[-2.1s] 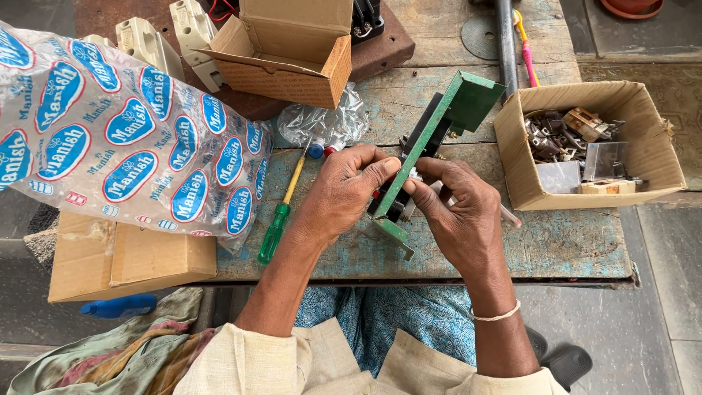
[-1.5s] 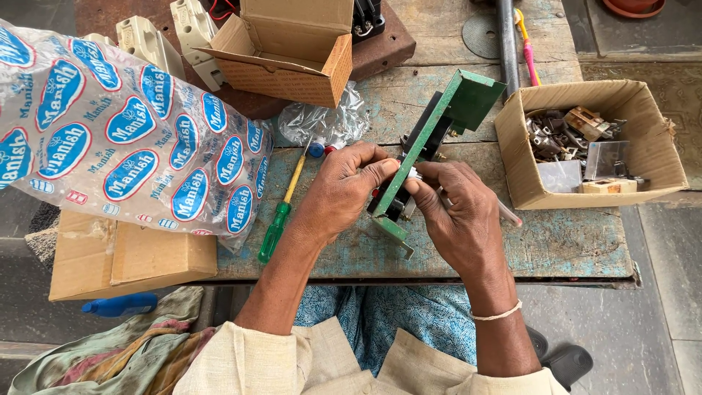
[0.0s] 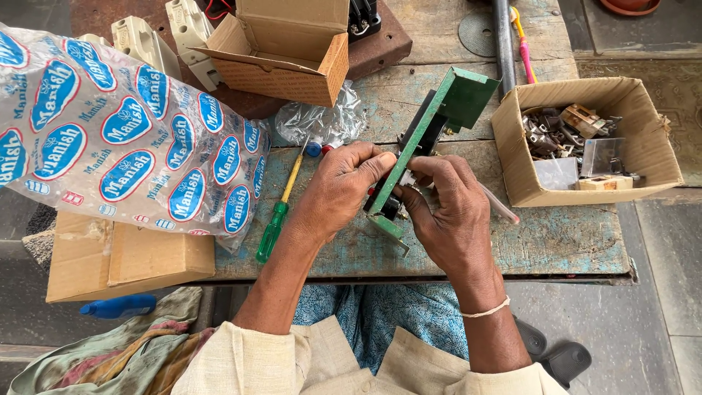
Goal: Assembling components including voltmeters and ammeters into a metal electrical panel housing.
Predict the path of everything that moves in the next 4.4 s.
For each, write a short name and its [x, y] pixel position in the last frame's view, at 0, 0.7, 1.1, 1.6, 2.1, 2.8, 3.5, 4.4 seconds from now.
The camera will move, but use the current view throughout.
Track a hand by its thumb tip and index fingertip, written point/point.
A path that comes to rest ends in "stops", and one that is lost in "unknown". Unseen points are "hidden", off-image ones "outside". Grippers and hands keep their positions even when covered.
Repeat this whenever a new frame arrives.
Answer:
left hand: [393, 157]/[398, 170] [383, 153]/[393, 168] [375, 151]/[387, 172] stops
right hand: [396, 189]/[413, 164] [392, 186]/[405, 161] [388, 180]/[398, 161] [384, 180]/[400, 162] [383, 188]/[402, 151] [389, 176]/[402, 168] [386, 179]/[403, 167] [387, 188]/[403, 154]

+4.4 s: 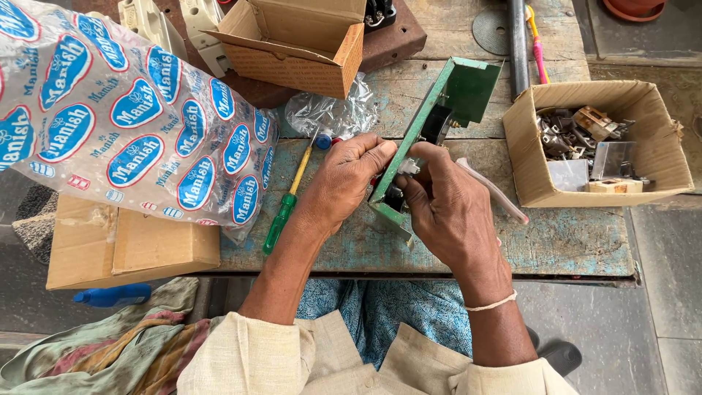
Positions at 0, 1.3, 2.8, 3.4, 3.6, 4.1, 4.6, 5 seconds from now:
left hand: [389, 145]/[400, 161] [404, 172]/[402, 147] [404, 172]/[401, 153] [404, 176]/[404, 154] [409, 174]/[406, 153] stops

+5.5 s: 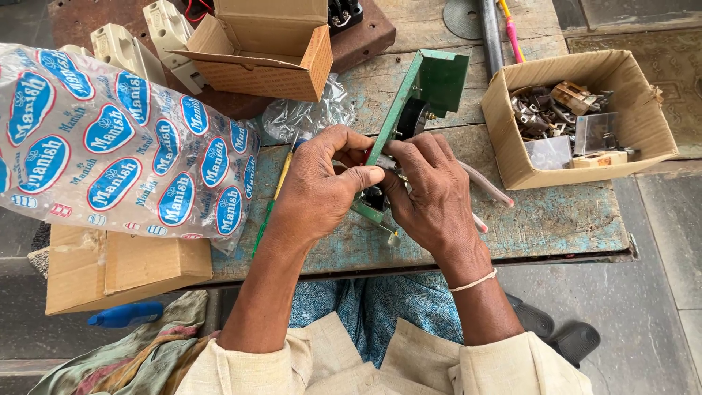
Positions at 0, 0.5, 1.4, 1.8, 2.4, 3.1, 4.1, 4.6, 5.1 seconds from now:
green metal meter panel: [404, 129] [406, 128] [404, 128] [399, 128] [406, 126] [405, 134] [330, 143] [324, 138] [332, 139]
pink-handled pliers: [467, 174] [467, 174] [467, 174] [467, 174] [467, 174] [430, 179] [378, 165] [343, 173] [354, 173]
red indicator lamp with white nut: [385, 161] [387, 161] [386, 161] [385, 160] [391, 158] [384, 158] [306, 153] [303, 154] [314, 154]
left hand: [382, 174]/[377, 152] [370, 149]/[384, 144] [366, 157]/[378, 146] [367, 158]/[378, 145] [378, 158]/[386, 144] [379, 179]/[379, 145] [296, 161]/[309, 135] [296, 166]/[310, 135] [305, 165]/[314, 133]
right hand: [381, 174]/[389, 146] [377, 174]/[389, 147] [377, 171]/[386, 150] [376, 170]/[386, 151] [382, 166]/[394, 150] [430, 147]/[425, 146] [417, 186]/[394, 145] [418, 203]/[389, 137] [415, 185]/[423, 142]

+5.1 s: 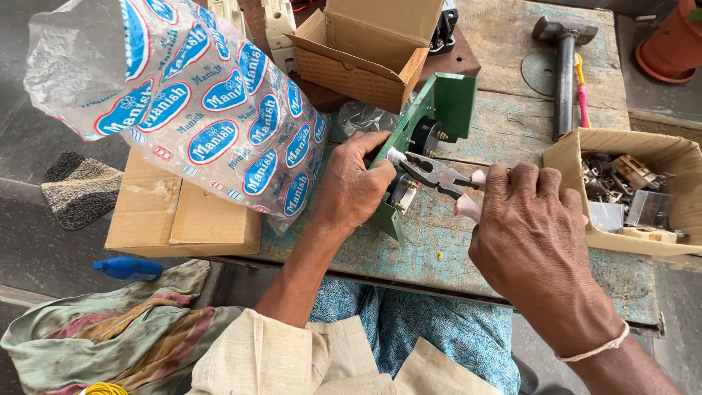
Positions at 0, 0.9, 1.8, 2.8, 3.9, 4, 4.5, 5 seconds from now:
green metal meter panel: [417, 147] [423, 150] [423, 146] [430, 150] [410, 152] [408, 151] [425, 150] [474, 182]
pink-handled pliers: [458, 184] [466, 193] [467, 184] [465, 190] [464, 214] [461, 219] [464, 221] [497, 255]
red indicator lamp with white nut: [395, 156] [402, 160] [404, 159] [408, 164] [382, 152] [377, 152] [397, 162] [428, 206]
left hand: [386, 163]/[397, 137] [394, 166]/[402, 138] [396, 167]/[402, 139] [400, 173]/[406, 144] [375, 161]/[388, 134] [367, 162]/[382, 132] [381, 168]/[398, 136] [450, 220]/[466, 195]
right hand: [484, 211]/[501, 173] [486, 223]/[501, 194] [478, 218]/[489, 155] [472, 227]/[493, 177] [483, 246]/[486, 204] [479, 247]/[485, 207] [469, 248]/[475, 204] [492, 260]/[505, 258]

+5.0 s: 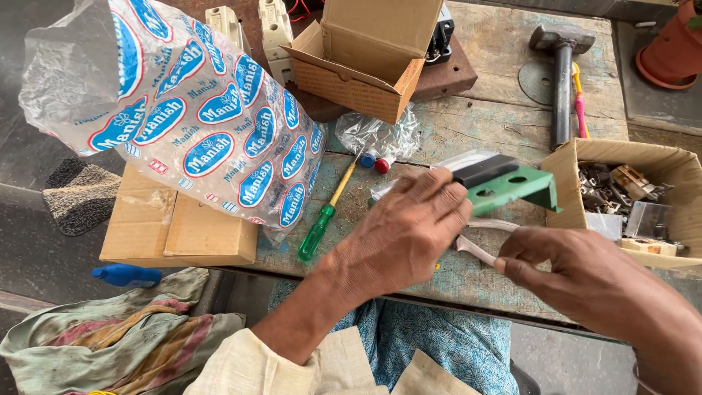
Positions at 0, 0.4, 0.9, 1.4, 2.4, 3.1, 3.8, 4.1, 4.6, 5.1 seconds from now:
green metal meter panel: [474, 189] [453, 216] stops
red indicator lamp with white nut: [428, 213] [453, 248] [450, 246] stops
red indicator lamp with white nut: [383, 165] [383, 165] [398, 152] [414, 140] [475, 210] [459, 193] [447, 193] [440, 191] [446, 190] [447, 189]
left hand: [451, 228]/[466, 203] [452, 288]/[462, 270] [439, 287]/[459, 264] [405, 202]/[408, 165] [459, 208]/[462, 202] [445, 196]/[448, 186] [444, 203]/[447, 191] [440, 201]/[446, 190] [446, 201]/[447, 190] [449, 204]/[453, 184]
right hand: [492, 267]/[504, 265] [452, 176]/[454, 168] [383, 174]/[391, 161] [413, 145]/[410, 140] [474, 194]/[465, 192] [463, 192]/[457, 192] [462, 191]/[466, 199] [458, 199]/[459, 199] [452, 205]/[459, 181] [464, 202]/[459, 202]

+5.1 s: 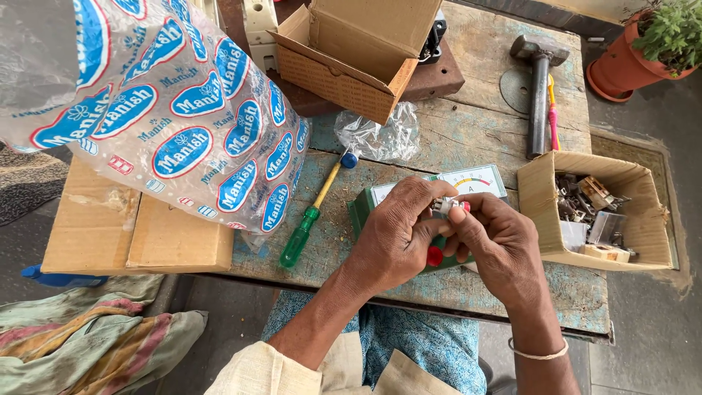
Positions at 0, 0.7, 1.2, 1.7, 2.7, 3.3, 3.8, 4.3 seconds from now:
right hand: [453, 213]/[446, 212] [466, 210]/[451, 202] [471, 211]/[452, 219] [454, 219]/[446, 211] [459, 212]/[446, 203] [455, 208]/[439, 220] [453, 213]/[444, 208] [449, 222]/[451, 201]

